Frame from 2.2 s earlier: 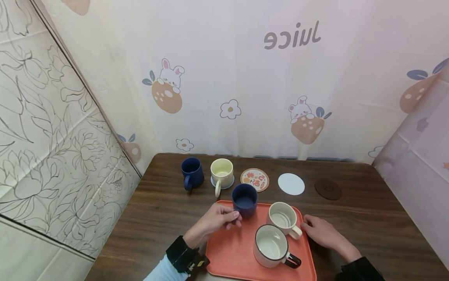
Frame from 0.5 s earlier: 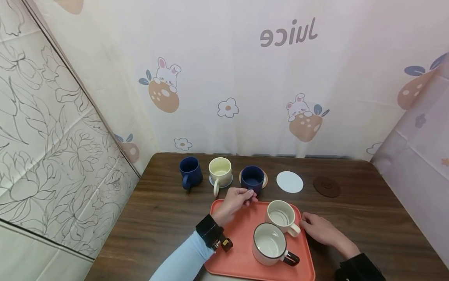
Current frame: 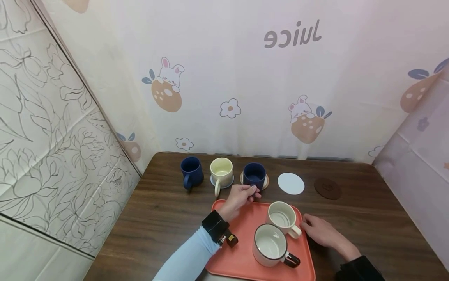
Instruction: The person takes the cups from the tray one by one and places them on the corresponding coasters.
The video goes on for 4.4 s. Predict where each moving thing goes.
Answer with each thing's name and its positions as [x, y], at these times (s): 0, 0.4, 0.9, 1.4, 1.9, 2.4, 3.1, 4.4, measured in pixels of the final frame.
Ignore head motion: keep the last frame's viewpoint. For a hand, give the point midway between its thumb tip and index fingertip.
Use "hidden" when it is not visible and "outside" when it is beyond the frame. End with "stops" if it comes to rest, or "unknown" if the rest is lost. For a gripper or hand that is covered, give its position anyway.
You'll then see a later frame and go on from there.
left hand: [265, 190] [267, 186] [267, 183] [267, 181] [269, 182] [254, 194] [220, 218] [219, 229]

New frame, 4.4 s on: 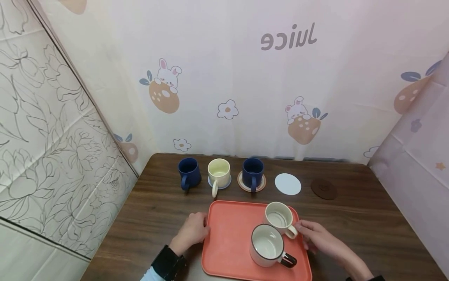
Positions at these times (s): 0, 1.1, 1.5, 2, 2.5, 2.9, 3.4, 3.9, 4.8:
short cream ribbed cup: [279, 218] [279, 217] [279, 218] [279, 218] [280, 216] [281, 212] [285, 206] [289, 199] [294, 185]
right hand: [302, 233] [299, 233] [300, 233] [300, 234] [299, 232] [301, 229] [303, 222] [304, 214] [307, 200]

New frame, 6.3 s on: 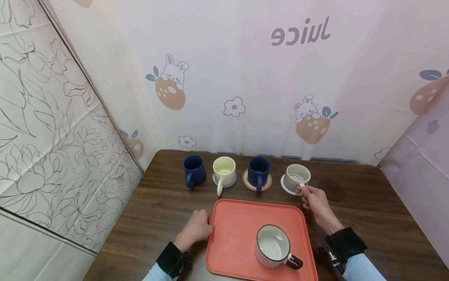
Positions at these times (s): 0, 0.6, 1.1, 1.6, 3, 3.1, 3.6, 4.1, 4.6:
right hand: [307, 189] [307, 189] [312, 190] [309, 212] [303, 267] stops

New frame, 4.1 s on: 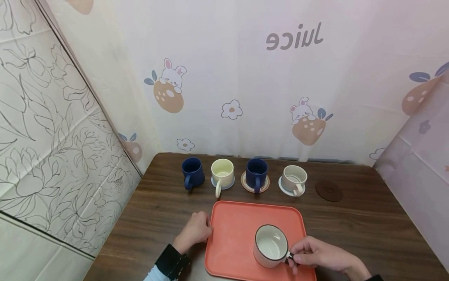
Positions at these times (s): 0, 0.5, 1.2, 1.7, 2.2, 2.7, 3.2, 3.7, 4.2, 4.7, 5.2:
large white mug with black rim and handle: [271, 246] [271, 245] [272, 236] [280, 225] [289, 215] [301, 206] [316, 200] [329, 196] [335, 190] [336, 185] [335, 182]
right hand: [301, 264] [301, 263] [300, 256] [304, 247] [309, 237] [318, 227] [331, 219] [343, 212] [348, 206] [350, 199] [349, 195]

